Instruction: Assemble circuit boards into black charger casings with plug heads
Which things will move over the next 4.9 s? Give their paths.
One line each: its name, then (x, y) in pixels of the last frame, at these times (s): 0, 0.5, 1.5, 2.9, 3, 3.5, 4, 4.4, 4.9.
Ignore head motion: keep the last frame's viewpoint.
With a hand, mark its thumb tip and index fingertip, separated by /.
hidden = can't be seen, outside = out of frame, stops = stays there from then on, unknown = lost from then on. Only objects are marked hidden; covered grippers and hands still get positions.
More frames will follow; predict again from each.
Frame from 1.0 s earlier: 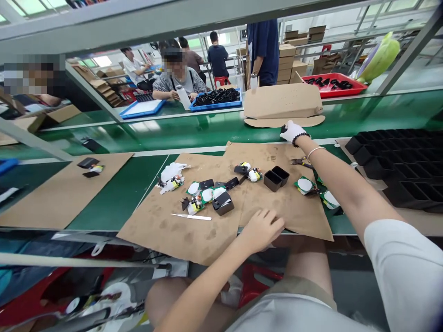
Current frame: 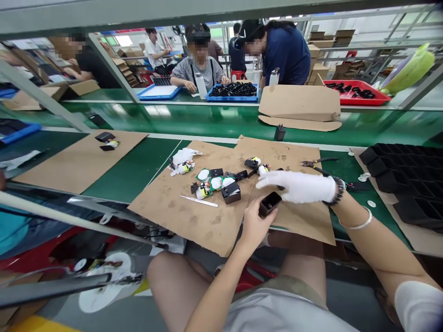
black charger casing: (269, 204) (269, 207) (278, 205) (275, 207) (273, 207) (271, 205) (269, 207) (266, 211) (264, 208)
circuit board with plug head: (254, 163) (253, 164) (290, 167) (286, 168) stops
circuit board with plug head: (264, 171) (263, 168) (308, 175) (298, 210) (290, 210) (282, 207) (278, 210) (275, 214) (272, 209)
left hand: (276, 210)/(271, 197) (281, 222)/(269, 189) (278, 217)/(274, 195) (265, 218)/(271, 188) (265, 217)/(270, 188) (267, 216)/(268, 189) (270, 218)/(272, 191) (273, 220)/(271, 196) (272, 221)/(268, 196)
right hand: (279, 191)/(254, 189) (265, 175)/(262, 172) (302, 178)/(294, 167) (284, 231)/(307, 211) (273, 234)/(298, 213) (268, 235)/(289, 208) (269, 234)/(287, 210) (270, 239)/(278, 215) (270, 229)/(273, 217)

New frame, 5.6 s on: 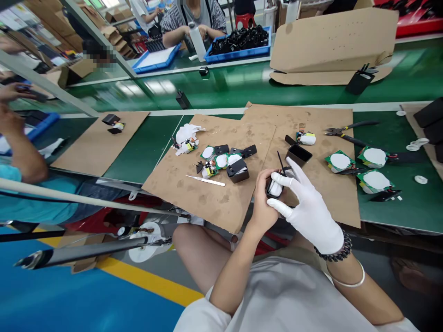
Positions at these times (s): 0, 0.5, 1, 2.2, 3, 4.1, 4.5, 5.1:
black charger casing: (270, 187) (276, 192) (279, 195) (286, 184) (289, 185) (279, 200) stops
circuit board with plug head: (276, 187) (284, 195) (288, 198) (292, 186) (345, 168) (314, 196) (301, 208) (299, 208)
left hand: (285, 187)/(278, 173) (289, 197)/(286, 176) (282, 203)/(285, 178) (287, 194)/(291, 176) (284, 193)/(290, 174) (291, 202)/(292, 179) stops
right hand: (270, 198)/(271, 175) (276, 205)/(280, 184) (280, 205)/(286, 187) (283, 193)/(289, 178) (344, 182)/(382, 155) unknown

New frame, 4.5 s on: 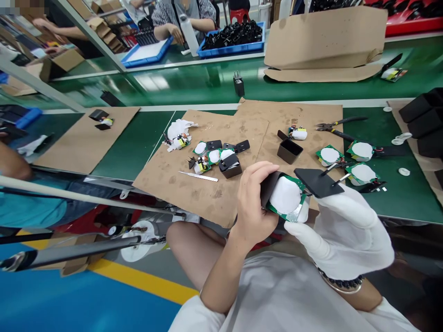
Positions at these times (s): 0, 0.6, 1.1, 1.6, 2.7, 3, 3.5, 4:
black charger casing: (269, 191) (268, 190) (266, 189) (268, 188) (278, 182) (279, 181) stops
circuit board with plug head: (287, 196) (285, 196) (281, 194) (276, 191) (280, 179) (282, 179) (281, 179) (282, 183)
left hand: (281, 194)/(282, 171) (282, 194)/(282, 171) (282, 193)/(278, 171) (279, 189)/(277, 167) (285, 186)/(273, 168) (283, 185)/(273, 169) (284, 190)/(275, 169) (292, 198)/(281, 172)
right hand: (284, 218)/(323, 185) (281, 219)/(308, 184) (280, 216)/(307, 180) (272, 200)/(279, 176) (275, 196)/(281, 172) (275, 191)/(281, 169) (276, 182)/(283, 157) (289, 171)/(274, 159)

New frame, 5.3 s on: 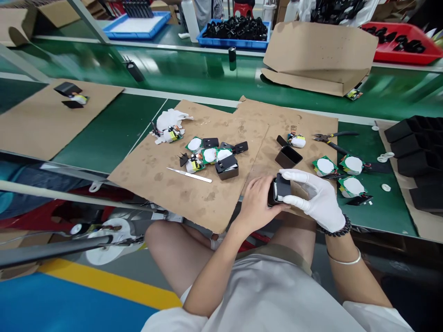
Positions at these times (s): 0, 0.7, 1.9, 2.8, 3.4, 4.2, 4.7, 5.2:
black charger casing: (276, 192) (276, 191) (297, 187) (290, 192) (289, 190) (306, 189) (295, 190) (325, 179)
circuit board with plug head: (278, 189) (279, 190) (303, 191) (293, 194) (293, 191) (313, 193) (299, 192) hidden
left hand: (289, 204)/(278, 179) (283, 203)/(277, 178) (270, 192)/(267, 178) (286, 192)/(290, 177) (280, 194)/(286, 176) (271, 180)/(273, 170) (272, 184)/(277, 183) (278, 192)/(284, 189)
right hand: (280, 197)/(281, 175) (279, 200)/(278, 177) (282, 192)/(283, 181) (283, 198)/(287, 182) (284, 197)/(277, 188) (296, 195)/(300, 186) (290, 195)/(292, 188) (335, 181)/(311, 179)

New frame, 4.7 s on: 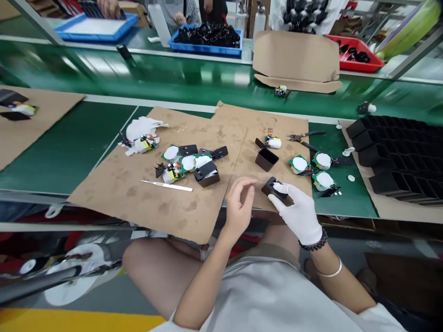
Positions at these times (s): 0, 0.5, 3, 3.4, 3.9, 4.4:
black charger casing: (275, 190) (297, 178) (115, 82) stops
black charger casing: (267, 160) (267, 160) (267, 160) (267, 160) (267, 160) (270, 177)
circuit board with plug head: (367, 109) (367, 109) (367, 109) (308, 52) (334, 105) (325, 156)
left hand: (253, 187)/(258, 185) (260, 193)/(266, 190) (264, 203)/(269, 196) (263, 203)/(270, 198) (274, 183)/(258, 158) (279, 184)/(268, 165)
right hand: (271, 195)/(272, 188) (307, 178)/(286, 178) (290, 101)/(294, 98) (274, 97)/(275, 92) (310, 110)/(289, 114) (335, 144)/(319, 139)

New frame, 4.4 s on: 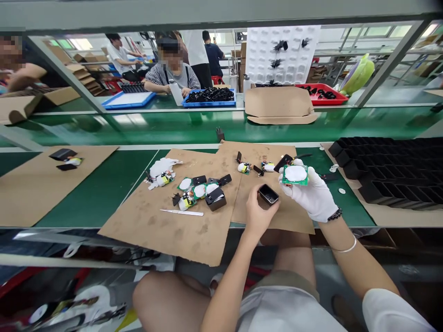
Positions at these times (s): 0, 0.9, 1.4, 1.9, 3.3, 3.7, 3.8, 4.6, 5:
black charger casing: (268, 196) (258, 214) (243, 213) (248, 215) (244, 212) (258, 207) (259, 209) (270, 212) (274, 212)
circuit board with plug head: (295, 174) (288, 198) (281, 216) (269, 222) (254, 218) (260, 203) (261, 206) (271, 210) (277, 210)
left hand: (276, 201)/(265, 186) (274, 225)/(254, 198) (253, 212)/(237, 208) (253, 216)/(244, 213) (246, 217)/(242, 213) (269, 209)/(259, 203) (268, 216)/(261, 204) (280, 222)/(266, 216) (285, 220)/(270, 219)
right hand: (305, 165)/(296, 162) (299, 203)/(295, 187) (281, 231)/(296, 215) (253, 258)/(268, 233) (245, 239)/(253, 215) (253, 206)/(254, 200) (257, 210)/(254, 201) (274, 203)/(273, 196) (278, 205)/(279, 198)

